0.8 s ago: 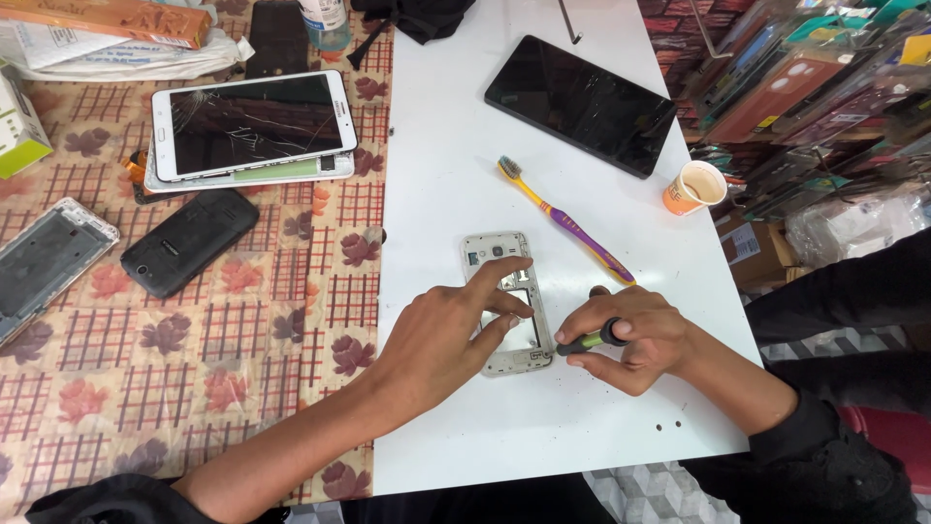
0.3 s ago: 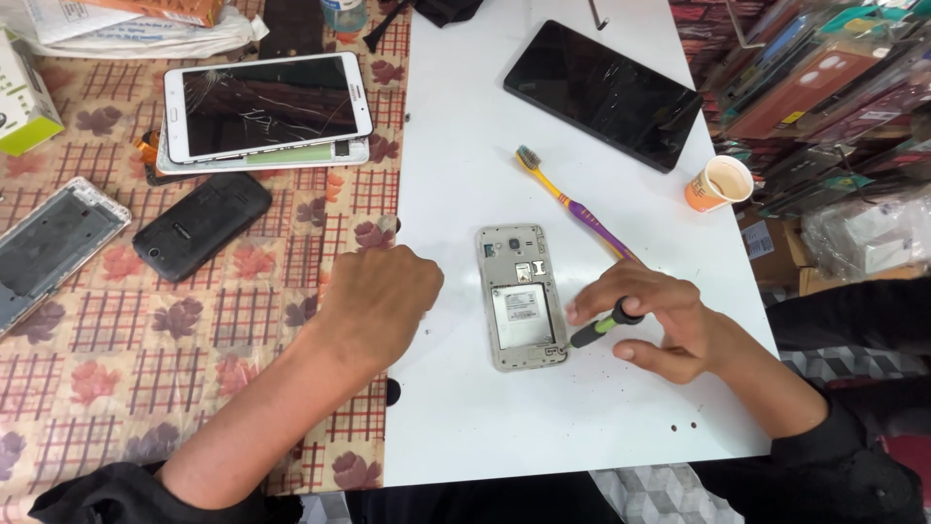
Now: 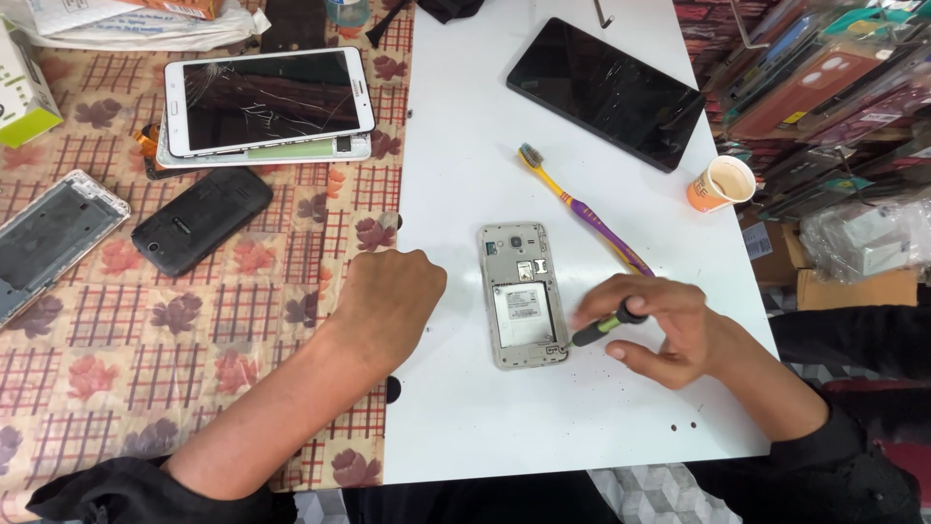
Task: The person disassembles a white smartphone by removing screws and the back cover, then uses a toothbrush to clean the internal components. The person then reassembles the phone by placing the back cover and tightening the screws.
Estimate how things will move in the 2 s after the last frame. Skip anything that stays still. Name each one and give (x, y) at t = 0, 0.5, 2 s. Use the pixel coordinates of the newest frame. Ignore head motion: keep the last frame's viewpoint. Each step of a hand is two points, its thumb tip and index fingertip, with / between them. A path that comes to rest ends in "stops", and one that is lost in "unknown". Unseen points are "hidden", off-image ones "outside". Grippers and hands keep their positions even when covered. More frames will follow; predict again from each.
black and green screwdriver: (604, 325) (601, 335) (682, 338)
left hand: (392, 306)/(403, 308) (404, 319)/(415, 323) (545, 347)/(542, 325)
right hand: (610, 347)/(629, 307) (580, 356)/(609, 312) (627, 346)/(741, 316)

